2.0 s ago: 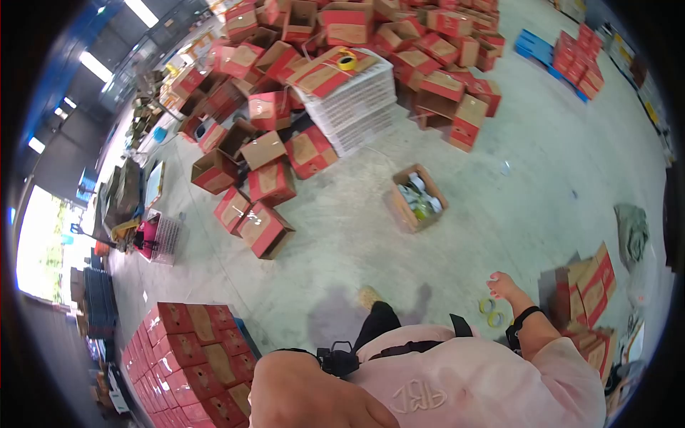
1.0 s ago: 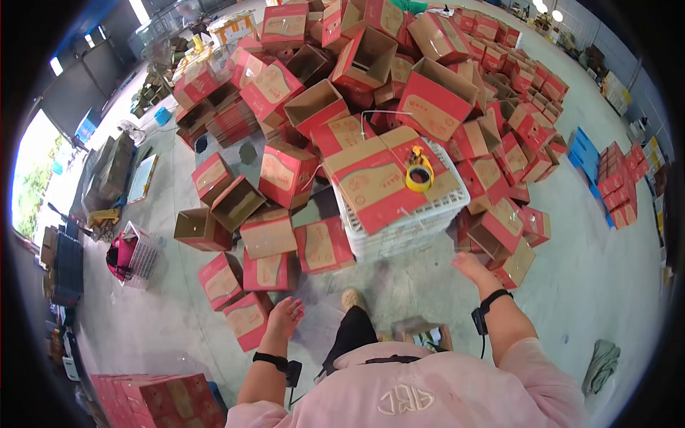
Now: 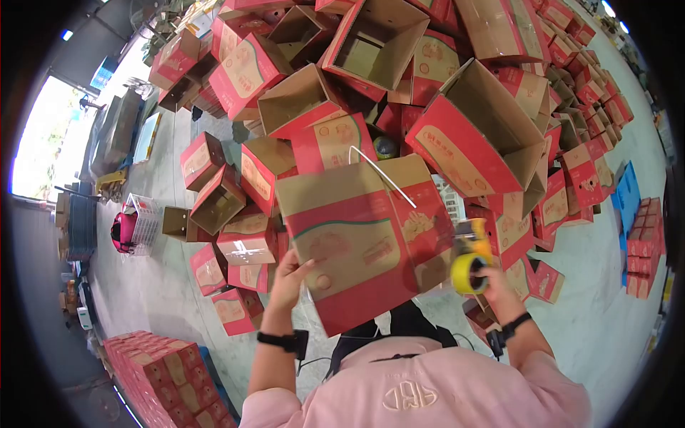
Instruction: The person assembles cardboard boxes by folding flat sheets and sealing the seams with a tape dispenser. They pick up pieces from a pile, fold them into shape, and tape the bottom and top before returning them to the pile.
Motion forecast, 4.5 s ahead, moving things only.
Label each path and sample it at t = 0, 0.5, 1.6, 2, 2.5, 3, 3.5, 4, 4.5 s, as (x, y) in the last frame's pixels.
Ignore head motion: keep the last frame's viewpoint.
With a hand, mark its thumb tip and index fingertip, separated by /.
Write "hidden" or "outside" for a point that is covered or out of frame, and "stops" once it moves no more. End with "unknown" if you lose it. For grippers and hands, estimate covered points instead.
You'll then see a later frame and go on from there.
yellow tape dispenser: (471, 260) (446, 302) (328, 205) (466, 163) (417, 229) (437, 254) (334, 208) (260, 259) (483, 333)
red and brown cardboard box: (366, 242) (361, 294) (374, 281) (364, 279) (358, 291) (379, 250) (370, 256) (368, 261) (383, 259)
left hand: (312, 266)/(310, 250) (277, 273)/(260, 236) (371, 308)/(381, 291) (428, 325)/(461, 291) (304, 343)/(303, 308) (325, 235)/(319, 212) (377, 307)/(367, 265) (379, 319)/(371, 270) (378, 321)/(369, 292)
right hand: (477, 273)/(473, 265) (456, 330)/(471, 281) (356, 234)/(361, 177) (494, 179)/(502, 137) (438, 233)/(434, 209) (472, 294)/(500, 205) (357, 196)/(361, 159) (253, 251)/(265, 230) (509, 333)/(505, 302)

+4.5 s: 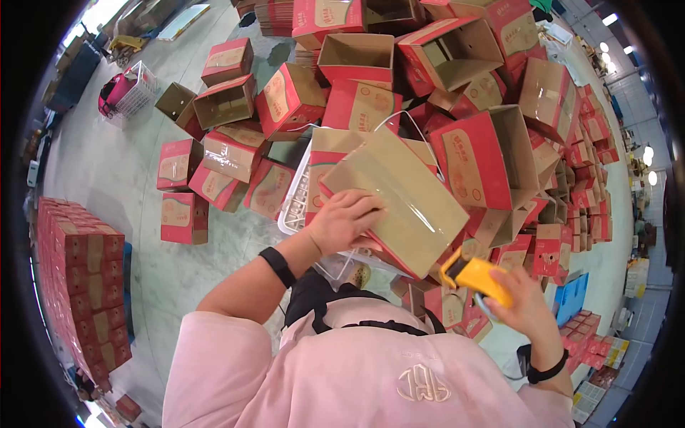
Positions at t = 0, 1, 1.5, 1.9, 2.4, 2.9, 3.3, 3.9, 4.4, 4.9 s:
yellow tape dispenser: (477, 280) (373, 147) (437, 272) (472, 228) (438, 216) (452, 256) (449, 256) (435, 170) (387, 130) (511, 154)
red and brown cardboard box: (394, 201) (392, 225) (418, 211) (431, 149) (367, 2) stops
red and brown cardboard box: (334, 155) (334, 155) (334, 155) (334, 155) (368, 188) (362, 172) (360, 223) (370, 183) (384, 207) (375, 212)
left hand: (377, 247)/(386, 213) (369, 274)/(385, 229) (385, 272)/(402, 231) (421, 149)/(423, 115) (318, 197)/(305, 178) (304, 184)/(310, 170) (296, 164)/(303, 133) (302, 129)/(295, 106) (375, 229)/(398, 207) (406, 245)/(436, 234)
right hand: (486, 300)/(491, 270) (350, 125)/(368, 119) (432, 278)/(442, 262) (470, 215)/(486, 195) (439, 233)/(443, 217) (450, 267)/(450, 260) (449, 273)/(459, 251) (431, 199)/(449, 170) (394, 158)/(408, 123) (521, 170)/(530, 152)

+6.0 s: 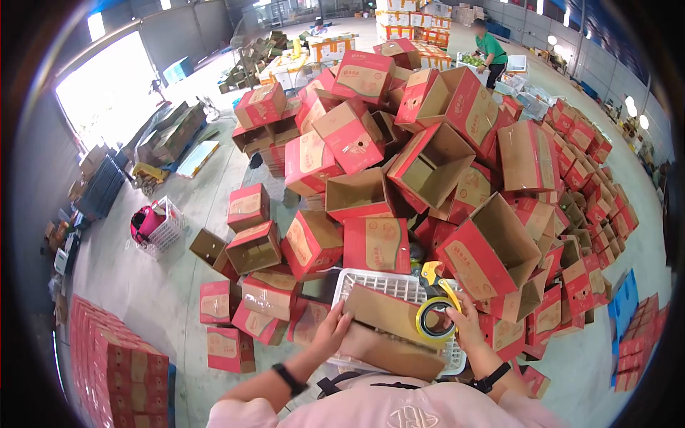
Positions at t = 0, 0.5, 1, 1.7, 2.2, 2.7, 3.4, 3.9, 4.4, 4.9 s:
yellow tape dispenser: (438, 307) (422, 328) (365, 252) (378, 312) (456, 347) (401, 247) (462, 373) (472, 319) (406, 305) (372, 354)
red and brown cardboard box: (392, 332) (400, 330) (383, 327) (393, 339) (398, 330) (395, 332) (412, 331) (411, 274) (383, 84) (383, 84)
left hand: (349, 318)/(343, 302) (365, 303)/(352, 283) (397, 370)/(398, 331) (392, 369)/(393, 341) (388, 362)/(388, 335) (385, 379)/(393, 356) (396, 377)/(403, 352) (420, 326)/(417, 280) (303, 392)/(298, 382) outside
right hand: (448, 312)/(451, 294) (435, 353)/(445, 322) (361, 240)/(372, 230) (390, 322)/(388, 297) (444, 364)/(448, 349) (386, 235)/(400, 230) (464, 376)/(471, 360) (472, 304)/(479, 279) (416, 324)/(413, 301) (381, 363)/(378, 361)

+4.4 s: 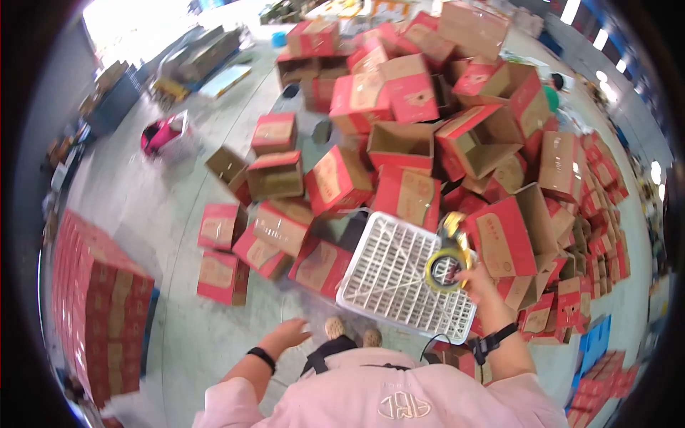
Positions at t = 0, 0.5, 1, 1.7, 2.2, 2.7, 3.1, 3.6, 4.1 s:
yellow tape dispenser: (449, 257) (390, 305) (371, 305) (383, 289) (388, 289) (345, 291) (335, 277) (326, 240) (319, 272)
red and brown cardboard box: (360, 102) (360, 102) (360, 102) (360, 102) (360, 102) (360, 102) (332, 111) (318, 113) (318, 113)
left hand: (311, 335)/(307, 323) (260, 386)/(260, 388) (207, 319)/(206, 316) (218, 299)/(215, 299) (267, 188)/(267, 188) (331, 106)/(328, 111) (318, 92)/(320, 93) (277, 207)/(280, 199) (271, 236)/(274, 217)
right hand: (457, 277)/(455, 255) (398, 316)/(393, 313) (374, 316)/(375, 313) (381, 302)/(383, 297) (383, 299)/(385, 295) (334, 298)/(341, 298) (325, 283)/(332, 284) (318, 246)/(326, 245) (312, 277)/(317, 276)

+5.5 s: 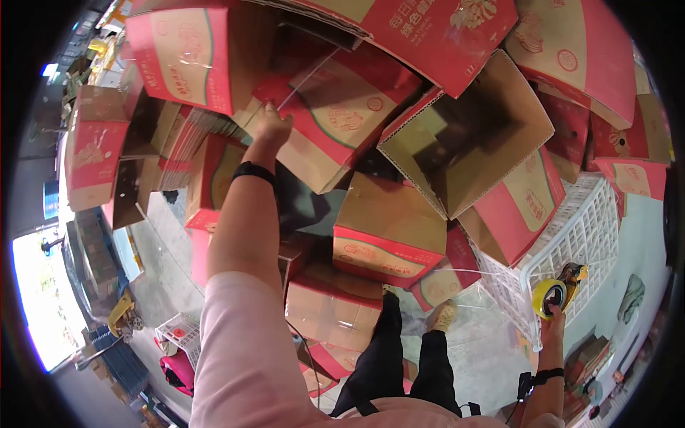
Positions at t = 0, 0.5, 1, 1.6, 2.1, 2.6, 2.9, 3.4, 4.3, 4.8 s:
yellow tape dispenser: (557, 291) (556, 292) (554, 288) (558, 368) (572, 414) (630, 361) (641, 345) (656, 304) (627, 297) (627, 297)
bundle of flat cardboard boxes: (326, 112) (326, 113) (293, 204) outside (584, 406) (635, 306) (632, 295) (601, 319) (580, 296) (580, 296)
left hand: (291, 114)/(270, 102) (291, 125)/(276, 121) (276, 243)/(279, 240) outside unknown
right hand: (551, 307)/(551, 298) (551, 306)/(551, 299) (547, 302)/(549, 296) (554, 383)/(543, 373) (567, 425)/(566, 414) (625, 366)/(627, 356) (637, 345)/(640, 336) (652, 306)/(650, 296) (608, 335)/(606, 327) (601, 333)/(600, 328)

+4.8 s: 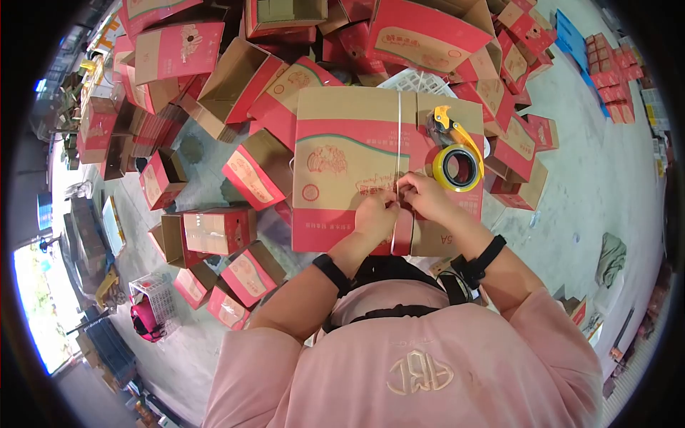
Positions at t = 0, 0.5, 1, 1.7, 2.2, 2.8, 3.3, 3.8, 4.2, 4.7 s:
yellow tape dispenser: (455, 153) (455, 153) (455, 153) (472, 125) (447, 148) (455, 182) (476, 242) (500, 201) (495, 187) (546, 260)
flat red and brown cardboard box: hidden hidden hidden (389, 172) (389, 172) (389, 172) (389, 172) (389, 172) (390, 171) (406, 221)
left hand: (396, 206)/(394, 200) (397, 204)/(398, 199) (403, 213)/(402, 211) (265, 235)/(263, 225) (331, 178)/(304, 154) (443, 192)/(439, 181) (491, 202)/(483, 189) (317, 151)/(296, 130) (315, 183)/(286, 161) (233, 236)/(215, 176)
right hand: (405, 193)/(399, 186) (401, 200)/(402, 196) (406, 195)/(410, 196) (466, 150)/(469, 142) (460, 141)/(455, 125) (466, 201)/(459, 187) (479, 269)/(457, 241) (503, 222)/(490, 204) (502, 196)/(497, 189) (560, 278)/(565, 208)

